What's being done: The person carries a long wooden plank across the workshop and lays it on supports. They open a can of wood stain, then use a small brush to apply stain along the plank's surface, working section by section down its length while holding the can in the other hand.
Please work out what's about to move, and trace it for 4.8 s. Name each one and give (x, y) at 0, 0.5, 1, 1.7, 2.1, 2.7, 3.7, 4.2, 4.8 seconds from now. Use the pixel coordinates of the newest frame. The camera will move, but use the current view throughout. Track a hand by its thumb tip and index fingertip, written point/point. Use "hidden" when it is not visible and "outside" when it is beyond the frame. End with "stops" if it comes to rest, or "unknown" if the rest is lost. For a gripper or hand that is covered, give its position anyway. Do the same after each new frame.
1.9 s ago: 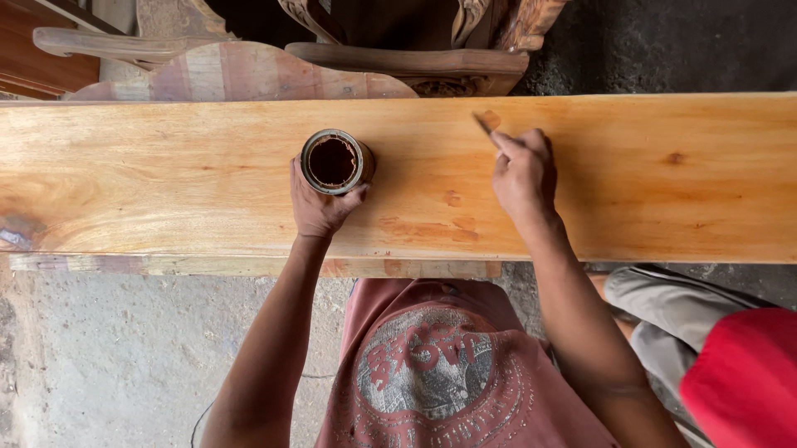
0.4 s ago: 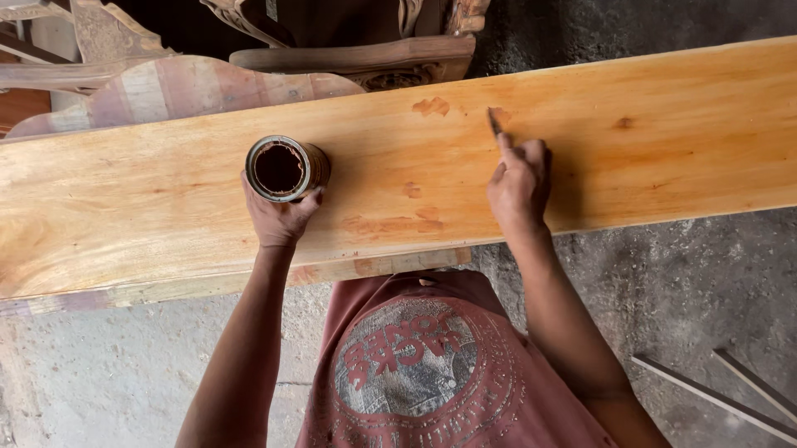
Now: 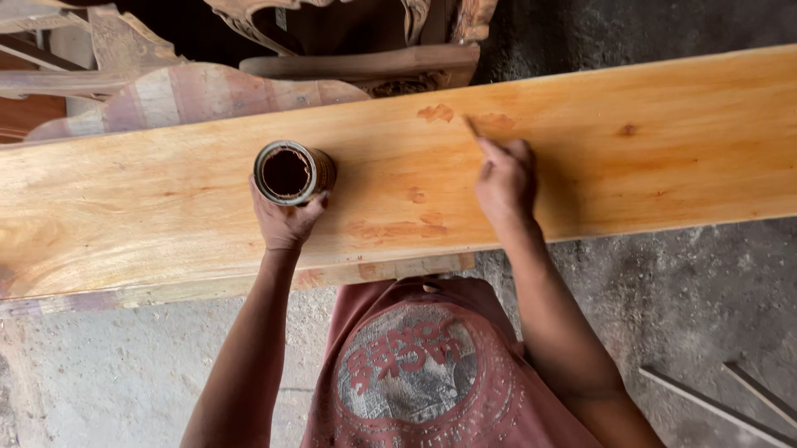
small open tin can with yellow label: (291, 172) (290, 172) (291, 167) (307, 250) (310, 298) (332, 304) (535, 217) (531, 196) (531, 196)
narrow metal applicator blade: (477, 133) (524, 128) (490, 138) (447, 262) (312, 304) (343, 313) (582, 258) (636, 183) (612, 131)
left hand: (331, 193)/(285, 160) (332, 193)/(278, 159) (331, 188)/(285, 157) (329, 268)/(270, 220) (322, 311)/(283, 268) (346, 312)/(306, 269) (520, 241)/(514, 182) (424, 141)/(400, 115) (397, 114)/(376, 113)
right hand: (491, 163)/(482, 137) (519, 160)/(523, 138) (510, 146)/(509, 137) (475, 286)/(459, 260) (342, 323)/(327, 292) (367, 333)/(361, 307) (617, 265)/(624, 259) (648, 204)/(656, 194) (634, 161)/(626, 138)

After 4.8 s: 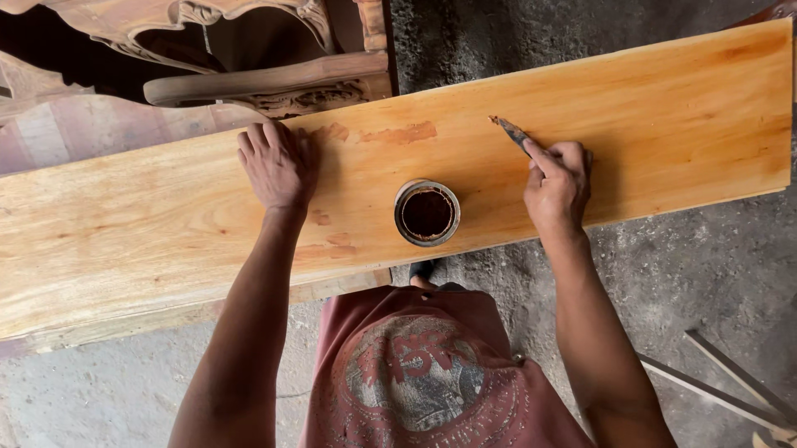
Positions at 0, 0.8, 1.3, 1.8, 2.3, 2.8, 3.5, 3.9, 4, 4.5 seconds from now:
narrow metal applicator blade: (516, 134) (509, 134) (511, 134) (519, 135) (492, 134) (480, 142) (547, 126) (547, 125) (514, 134) (513, 128)
right hand: (539, 163)/(528, 141) (527, 156)/(520, 139) (523, 161)/(518, 144) (533, 161)/(527, 144) (508, 160)/(501, 144) (499, 164)/(493, 146) (554, 154)/(553, 134) (544, 157)/(544, 136) (536, 160)/(533, 139) (537, 149)/(531, 134)

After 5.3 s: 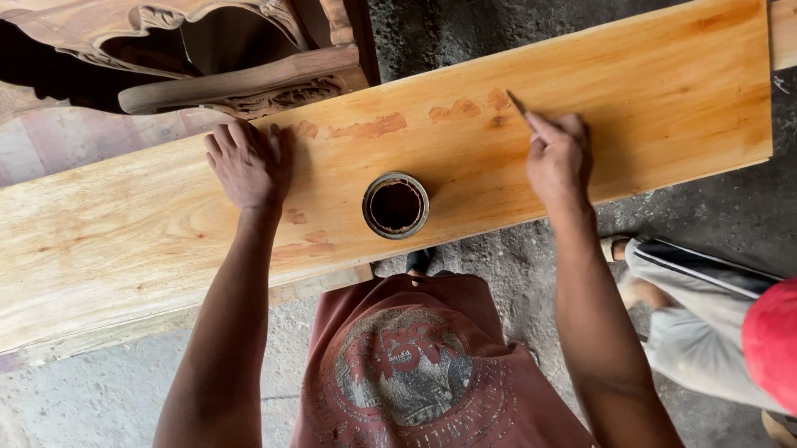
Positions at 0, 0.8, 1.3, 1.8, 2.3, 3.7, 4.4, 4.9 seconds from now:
small open tin can with yellow label: (396, 205) (396, 205) (396, 205) (396, 205) (420, 190) (460, 184) stops
narrow metal applicator blade: (521, 109) (493, 140) (534, 216) (509, 231) (450, 181) (606, 144) (587, 127) (567, 133)
left hand: (278, 127)/(249, 132) (278, 123)/(250, 131) (255, 118)/(242, 121) (412, 247)/(362, 196) (436, 210)/(388, 163) (482, 208)/(431, 150) (477, 205)/(431, 152) (475, 209)/(436, 151)
right hand: (529, 141)/(521, 123) (514, 168)/(506, 150) (545, 239)/(544, 224) (531, 255)/(526, 232) (491, 184)/(473, 164) (631, 169)/(622, 142) (603, 157)/(604, 133) (573, 163)/(573, 143)

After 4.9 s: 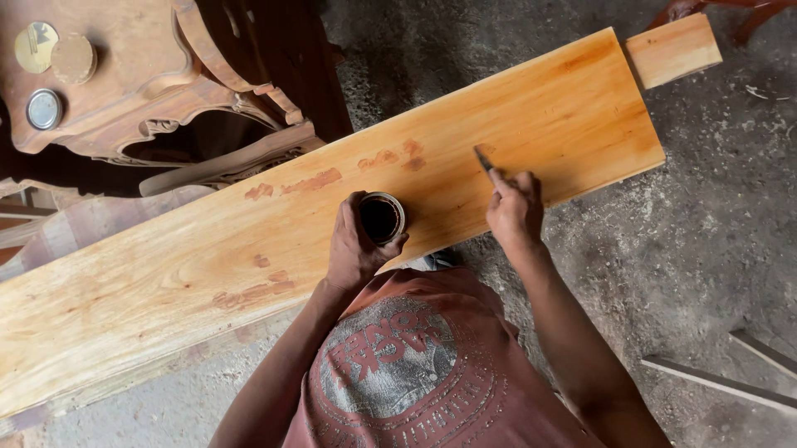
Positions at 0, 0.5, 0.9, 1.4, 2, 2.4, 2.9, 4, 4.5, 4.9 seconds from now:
small open tin can with yellow label: (379, 219) (379, 219) (378, 218) (378, 221) (377, 220) (385, 212) (383, 212) (417, 205) stops
narrow metal applicator blade: (487, 165) (487, 156) (477, 171) (497, 158) (511, 149) (522, 139) (465, 169) (540, 134) (552, 124) (544, 131)
left hand: (404, 237)/(361, 193) (404, 238)/(363, 191) (402, 238)/(361, 192) (401, 239)/(361, 193) (399, 238)/(361, 193) (406, 230)/(369, 185) (404, 232)/(367, 186) (435, 230)/(404, 178) stops
right hand: (498, 190)/(494, 173) (497, 184)/(490, 168) (499, 185)/(490, 170) (517, 169)/(513, 166) (529, 162)/(525, 151) (522, 167)/(519, 147) (494, 175)/(481, 151) (553, 155)/(548, 142) (574, 143)/(566, 125) (561, 152)/(554, 132)

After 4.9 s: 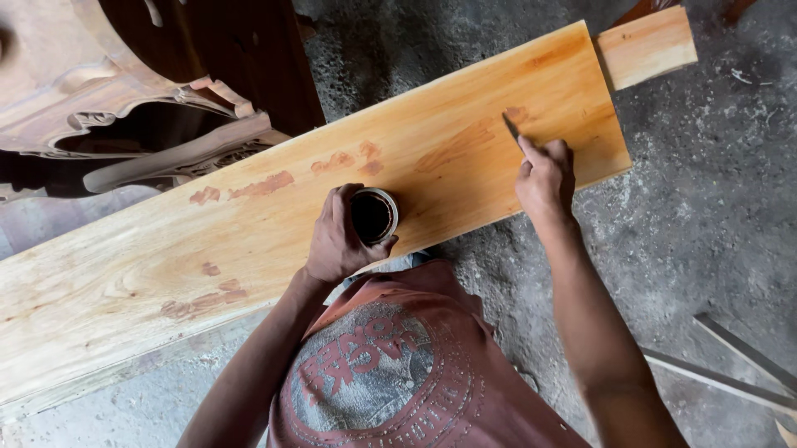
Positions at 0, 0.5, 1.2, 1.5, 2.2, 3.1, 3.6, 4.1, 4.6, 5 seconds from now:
small open tin can with yellow label: (372, 215) (372, 216) (372, 216) (372, 217) (376, 216) (383, 207) (382, 185) (366, 184) (372, 187) (381, 188)
narrow metal applicator blade: (513, 131) (515, 127) (502, 137) (504, 141) (572, 77) (507, 122) (388, 193) (382, 186) (376, 179) (403, 174)
left hand: (393, 239)/(358, 184) (393, 239)/(357, 184) (390, 240)/(357, 186) (390, 242)/(356, 186) (394, 239)/(358, 183) (394, 240)/(352, 186) (385, 228)/(342, 173) (369, 231)/(317, 181) (379, 230)/(326, 180) (389, 225)/(345, 180)
right hand: (530, 153)/(524, 132) (529, 154)/(526, 133) (524, 154)/(516, 135) (526, 161)/(518, 142) (583, 91)/(577, 74) (524, 134)/(517, 126) (414, 189)/(398, 178) (368, 198)/(362, 197) (396, 175)/(386, 167) (429, 165)/(417, 158)

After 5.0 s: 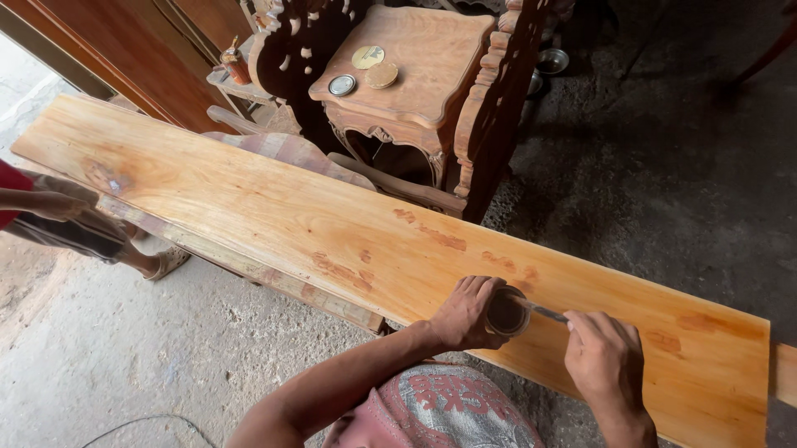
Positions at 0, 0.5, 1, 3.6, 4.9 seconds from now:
small open tin can with yellow label: (504, 311) (508, 312) (510, 312) (563, 346) hidden
narrow metal applicator blade: (549, 314) (545, 320) (554, 326) outside (504, 277)
left hand: (505, 338)/(504, 285) (511, 342)/(510, 288) (520, 348)/(513, 279) (473, 361)/(473, 375) (389, 334)/(386, 336)
right hand: (575, 323)/(569, 312) (571, 334)/(568, 320) (575, 343)/(576, 327) outside (502, 278)/(508, 285)

